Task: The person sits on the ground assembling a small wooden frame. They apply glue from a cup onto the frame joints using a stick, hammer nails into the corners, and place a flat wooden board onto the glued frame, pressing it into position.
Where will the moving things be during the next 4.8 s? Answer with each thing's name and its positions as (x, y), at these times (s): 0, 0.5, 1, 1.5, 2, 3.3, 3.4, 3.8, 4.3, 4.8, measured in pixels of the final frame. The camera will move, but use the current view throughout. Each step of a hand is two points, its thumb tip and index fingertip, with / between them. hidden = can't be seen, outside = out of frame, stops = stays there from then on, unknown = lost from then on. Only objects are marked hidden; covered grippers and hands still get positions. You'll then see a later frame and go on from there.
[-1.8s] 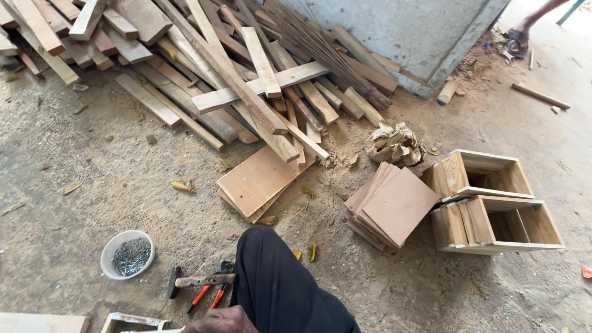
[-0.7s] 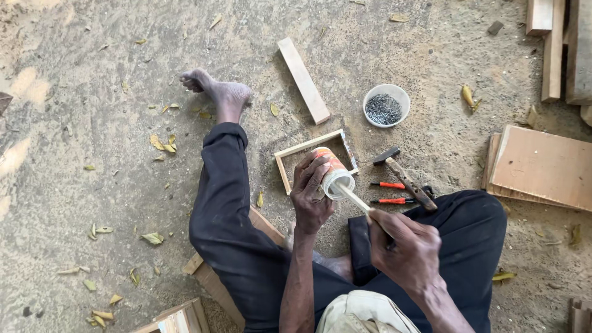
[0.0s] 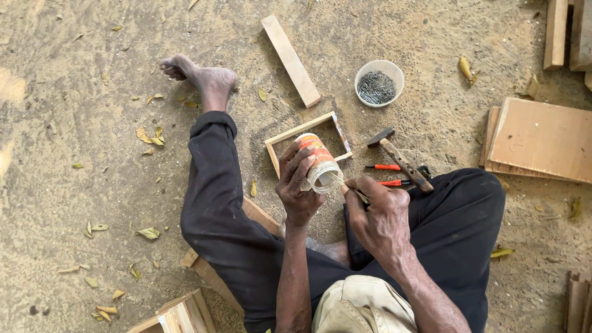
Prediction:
small glue jar with orange label: (318, 164) (314, 165) (295, 161) (261, 166) (263, 168) (270, 167) (269, 167) (272, 166) (265, 167) (266, 168)
thin wooden glue stick: (344, 185) (337, 185) (346, 187) (345, 179) (345, 183) (351, 182) (355, 181) (362, 177) (334, 184) (357, 178)
left hand: (331, 171)/(315, 156) (329, 175)/(310, 158) (308, 171)/(286, 150) (279, 166)/(252, 156) (280, 168)/(255, 161) (286, 168)/(265, 160) (286, 168)/(264, 160) (288, 167)/(268, 159) (281, 168)/(260, 159) (281, 168)/(260, 160)
right hand: (346, 188)/(349, 184) (345, 188)/(345, 185) (382, 204)/(379, 195) (364, 197)/(365, 184) (363, 198)/(362, 188) (374, 198)/(368, 189) (379, 198)/(372, 189) (382, 196)/(375, 188) (356, 203)/(347, 198) (377, 199)/(372, 195)

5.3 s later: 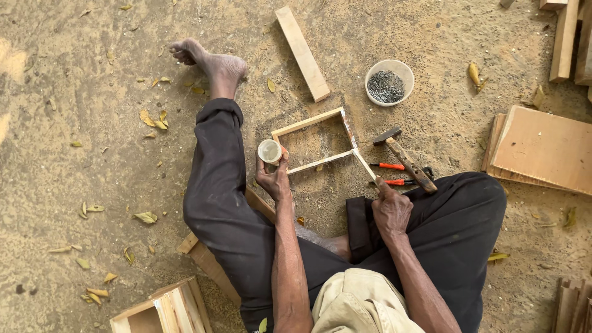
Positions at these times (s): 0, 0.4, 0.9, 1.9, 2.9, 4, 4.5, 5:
small glue jar with orange label: (270, 153) (271, 152) (290, 155) (316, 159) (312, 158) (281, 160) (280, 162) (277, 163)
thin wooden glue stick: (366, 166) (360, 167) (348, 163) (330, 165) (334, 162) (352, 135) (340, 139) (324, 143)
left hand: (286, 156)/(265, 145) (287, 154)/(266, 145) (302, 158)/(279, 145) (329, 165)/(308, 143) (322, 167)/(300, 143) (298, 164)/(275, 152) (297, 167)/(275, 156) (294, 167)/(273, 158)
right hand: (383, 189)/(378, 179) (376, 196)/(367, 180) (369, 186)/(368, 176) (334, 180)/(334, 167) (355, 177)/(352, 169) (370, 146)/(367, 142) (359, 145)/(357, 142) (343, 151)/(340, 147)

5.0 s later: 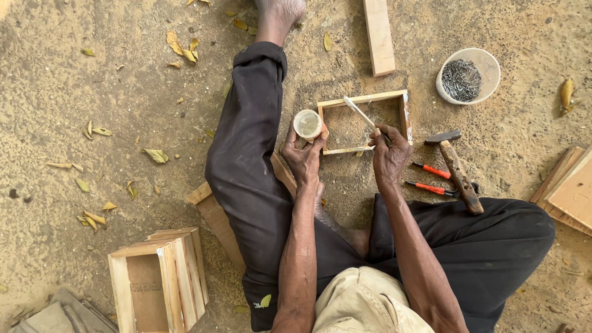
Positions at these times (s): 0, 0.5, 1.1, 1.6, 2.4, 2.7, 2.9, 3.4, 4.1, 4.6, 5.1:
small glue jar with orange label: (308, 125) (301, 130) (291, 128) (296, 132) stops
thin wooden glue stick: (363, 116) (345, 119) (376, 113) (352, 120) (342, 120) (372, 116) (390, 115) (381, 116) (396, 115) (391, 116) (384, 120)
left hand: (325, 134)/(304, 117) (318, 133)/(298, 123) (308, 129)/(279, 121) (313, 133)/(284, 121) (329, 154)/(319, 146) (330, 155)/(319, 147) (330, 157)/(319, 147) (329, 158)/(317, 147) (326, 154)/(316, 145) stops
right hand: (381, 130)/(378, 125) (364, 129)/(360, 128) (388, 132)/(387, 128) (361, 143)/(361, 134) (354, 141)/(352, 128) (378, 141)/(377, 130) (395, 141)/(395, 128) (390, 138)/(390, 127) (404, 137)/(401, 128) (395, 140)/(396, 130) (390, 143)/(391, 132)

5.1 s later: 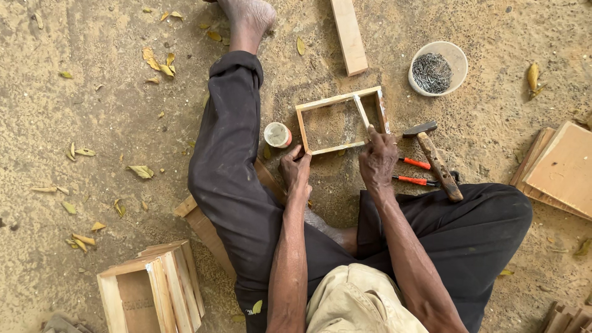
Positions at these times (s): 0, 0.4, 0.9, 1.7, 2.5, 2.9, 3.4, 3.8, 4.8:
thin wooden glue stick: (363, 113) (339, 112) (314, 121) (326, 121) (315, 122) (356, 108) (352, 113) (361, 111) (343, 115)
left hand: (308, 154)/(299, 146) (309, 152)/(301, 144) (313, 152)/(306, 145) (313, 152)/(304, 145) (310, 152)/(301, 145) (309, 152)/(300, 144) (308, 152)/(300, 145) (309, 147)/(308, 147) (295, 130)/(253, 125)
right hand: (371, 135)/(370, 125) (349, 136)/(348, 125) (330, 142)/(324, 129) (343, 126)/(340, 124) (335, 129)/(329, 127) (372, 131)/(368, 116) (367, 135)/(363, 124) (373, 132)/(370, 122) (359, 131)/(359, 123)

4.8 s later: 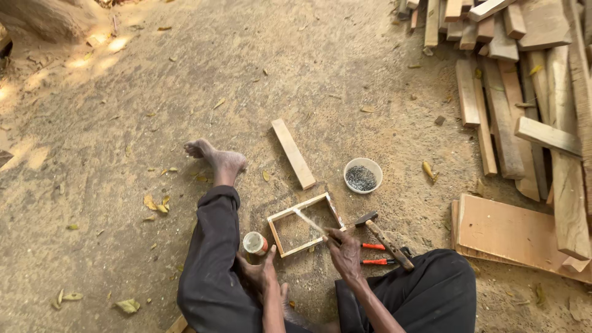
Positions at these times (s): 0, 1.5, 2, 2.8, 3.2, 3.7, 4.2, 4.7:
small glue jar with orange label: (255, 243) (273, 236) (272, 236) (248, 240) (257, 245) (262, 247) stops
thin wooden glue stick: (312, 224) (290, 240) (289, 242) (313, 224) (298, 229) stops
left hand: (274, 245)/(235, 248) (290, 242)/(264, 222) (289, 235)/(264, 224) (268, 234)/(244, 233) (273, 236)/(246, 238) (280, 255)/(259, 260) (297, 262)/(288, 255) (296, 260)/(289, 255)
right hand: (328, 235)/(326, 228) (305, 252)/(298, 243) (299, 245)/(297, 243) (339, 228)/(335, 221) (316, 234)/(312, 227) (314, 234)/(309, 229) (317, 234)/(311, 231) (314, 230)/(306, 228)

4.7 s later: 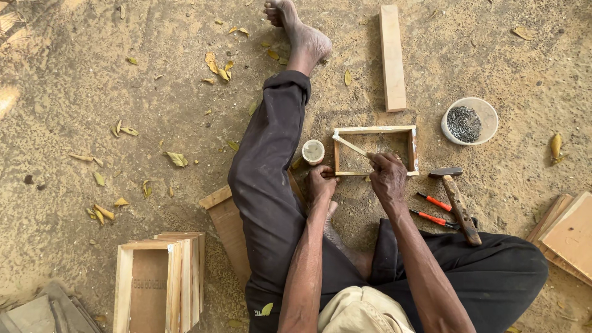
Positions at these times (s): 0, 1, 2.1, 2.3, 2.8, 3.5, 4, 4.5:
thin wooden glue stick: (353, 148) (352, 167) (351, 183) (356, 187) (349, 181) (350, 180) (355, 186) (358, 180)
right hand: (375, 157)/(367, 151) (377, 183)/(368, 174) (367, 196)/(367, 192) (370, 198)/(370, 194) (368, 192)/(365, 187) (368, 192)/(365, 189) (374, 198)/(371, 194) (373, 191)/(374, 190)

